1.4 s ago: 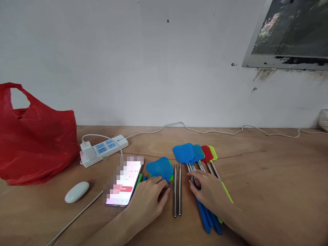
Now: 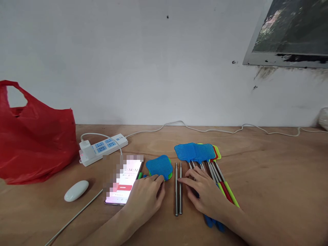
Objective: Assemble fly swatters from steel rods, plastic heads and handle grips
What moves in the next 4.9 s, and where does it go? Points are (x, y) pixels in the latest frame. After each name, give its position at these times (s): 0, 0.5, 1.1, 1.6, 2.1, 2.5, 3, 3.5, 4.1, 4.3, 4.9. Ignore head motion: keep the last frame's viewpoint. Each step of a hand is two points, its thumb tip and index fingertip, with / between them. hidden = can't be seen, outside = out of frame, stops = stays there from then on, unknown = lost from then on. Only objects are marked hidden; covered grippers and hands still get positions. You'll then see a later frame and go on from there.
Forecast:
blue swatter head: (159, 166) (160, 167) (164, 172) (164, 171) (162, 169) (157, 169) (160, 161) (160, 162) (160, 163) (159, 164) (176, 152)
steel rod: (180, 189) (191, 197) (195, 195) (205, 201) (203, 198) (200, 195) (202, 195) (203, 198) (200, 200) (198, 201) (206, 189)
left hand: (161, 183)/(160, 191) (162, 183)/(163, 169) (164, 185)/(165, 182) (165, 180)/(166, 178) (164, 178)/(165, 177) (159, 176)/(165, 177) (162, 169)/(164, 164) (157, 164)/(155, 151) (154, 163)/(157, 150) (152, 165)/(156, 150) (151, 173)/(147, 177)
right hand: (190, 188)/(179, 184) (188, 188)/(188, 190) (189, 186)/(189, 180) (195, 194)/(192, 189) (192, 191)/(190, 188) (186, 187)/(190, 186) (189, 190)/(192, 185) (187, 194)/(191, 190) (186, 192)/(190, 190) (186, 193)/(190, 192) (191, 173)/(195, 175)

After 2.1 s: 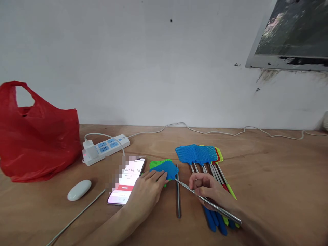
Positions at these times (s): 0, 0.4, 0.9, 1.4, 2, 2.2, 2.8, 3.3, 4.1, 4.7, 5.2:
blue swatter head: (165, 170) (159, 170) (163, 161) (162, 163) (163, 163) (162, 165) (178, 153) (177, 154) (178, 155) (205, 137) (215, 144)
steel rod: (206, 200) (203, 197) (204, 196) (206, 200) (204, 201) (203, 202) (209, 190) (209, 191) (209, 191) (200, 179) (199, 179)
blue handle grip: (146, 178) (146, 178) (146, 178) (146, 178) (146, 178) (146, 178) (146, 178) (148, 187) (151, 203) (167, 190) (169, 190)
left hand: (166, 179)/(167, 178) (162, 177)/(168, 178) (164, 170)/(166, 165) (160, 164)/(158, 151) (157, 163)/(159, 151) (154, 165)/(158, 151) (153, 174)/(149, 178) (155, 178)/(150, 180) (148, 185)/(153, 186) (167, 192)/(170, 190) (170, 191)/(173, 194)
right hand: (194, 192)/(192, 190) (188, 188)/(192, 188) (192, 191)/(194, 187) (189, 195)/(194, 192) (188, 193)/(192, 192) (188, 194)/(192, 193) (193, 174)/(197, 176) (192, 175)/(196, 178) (192, 175)/(196, 178) (199, 165)/(196, 162) (205, 161)/(199, 163)

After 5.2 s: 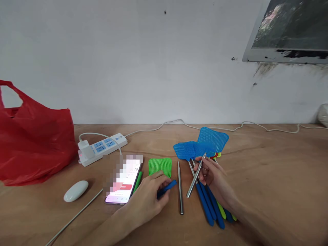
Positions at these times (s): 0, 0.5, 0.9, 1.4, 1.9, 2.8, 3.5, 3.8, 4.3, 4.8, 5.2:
blue swatter head: (212, 141) (225, 145) (221, 147) (214, 151) (217, 150) (212, 152) (221, 150) (215, 140) (188, 146) (185, 149) (185, 152)
steel rod: (196, 176) (192, 168) (188, 169) (184, 173) (185, 173) (186, 173) (186, 173) (196, 175) (196, 182) stops
blue handle grip: (167, 188) (166, 187) (166, 184) (166, 185) (168, 184) (169, 184) (168, 184) (184, 198) (201, 213) (203, 215) (203, 217)
left hand: (168, 188)/(171, 191) (171, 187)/(171, 192) (171, 184)/(172, 185) (174, 184)/(175, 187) (174, 185)/(168, 195) (172, 187)/(166, 195) (172, 186)/(168, 195) (174, 184)/(166, 198) (166, 183)/(163, 191) (159, 181)/(159, 182) (155, 187)/(160, 183)
right hand: (203, 157)/(197, 160) (204, 156)/(200, 159) (199, 160)/(193, 162) (193, 168)/(186, 169) (195, 163)/(189, 166) (194, 163)/(189, 167) (195, 166)/(189, 169) (201, 159)/(194, 166) (188, 174)/(186, 161) (191, 174)/(188, 163) (193, 177)/(187, 174)

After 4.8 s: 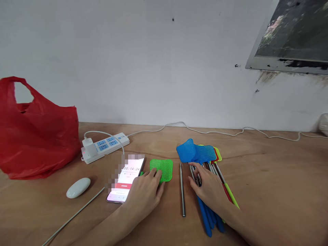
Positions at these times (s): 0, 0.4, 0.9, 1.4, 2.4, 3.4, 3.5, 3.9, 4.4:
steel rod: (182, 191) (182, 191) (182, 190) (189, 192) (193, 182) (194, 180) (194, 180) (193, 179) (196, 175)
green swatter head: (161, 170) (162, 170) (162, 169) (163, 167) (168, 183) (170, 180) (170, 182) (170, 185) (173, 180)
left hand: (160, 182)/(159, 183) (156, 188)/(161, 183) (153, 186)/(163, 181) (153, 185)/(165, 178) (164, 203)/(166, 183) (167, 201)/(166, 178) (168, 201)/(165, 178) (167, 209)/(166, 174) (167, 188)/(169, 172)
right hand: (192, 176)/(189, 166) (194, 179)/(187, 176) (185, 190)/(180, 188) (190, 191)/(184, 188) (192, 181)/(186, 182) (192, 179)/(187, 180) (191, 179)/(187, 180) (191, 177)/(186, 179) (193, 173)/(187, 163)

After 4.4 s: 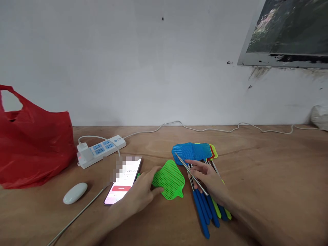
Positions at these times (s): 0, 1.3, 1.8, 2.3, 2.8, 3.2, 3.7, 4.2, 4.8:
steel rod: (191, 174) (196, 171) (201, 172) (199, 180) (201, 179) (201, 178) (201, 178) (202, 181) (203, 183)
green swatter head: (169, 180) (165, 168) (163, 163) (162, 163) (161, 163) (162, 162) (161, 164) (162, 164) (165, 166)
left hand: (163, 188)/(165, 172) (161, 167)/(160, 165) (159, 165)/(157, 163) (157, 164)/(155, 165) (158, 164)/(156, 164) (159, 165)/(157, 164) (158, 165)/(157, 166) (158, 166)/(158, 165) (160, 167)/(162, 165)
right hand: (189, 172)/(183, 162) (190, 168)/(184, 165) (191, 168)/(184, 164) (185, 176)/(180, 177) (187, 173)/(182, 172) (189, 172)/(184, 172) (188, 173)/(184, 173) (187, 173)/(185, 181) (185, 176)/(180, 179)

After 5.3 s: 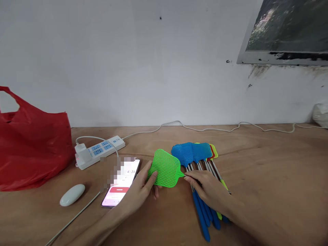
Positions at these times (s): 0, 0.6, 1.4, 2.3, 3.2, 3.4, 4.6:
steel rod: (204, 184) (205, 183) (209, 184) (211, 191) (184, 172) (184, 171) (183, 178)
green swatter head: (165, 168) (166, 168) (183, 141) (185, 145) (220, 149) (221, 149) (209, 150)
green handle grip: hidden hidden hidden (151, 182) (165, 187) (164, 186) (170, 191)
left hand: (162, 171)/(163, 172) (163, 172)/(165, 174) (152, 177)/(150, 183) (151, 184)/(151, 185) (168, 188)/(167, 189) (169, 189)/(169, 184) (173, 193)/(167, 205)
right hand: (186, 178)/(182, 182) (186, 177)/(183, 179) (193, 162)/(190, 165) (194, 160)/(190, 171) (198, 159)/(193, 162) (197, 159)/(192, 163) (189, 168)/(184, 173)

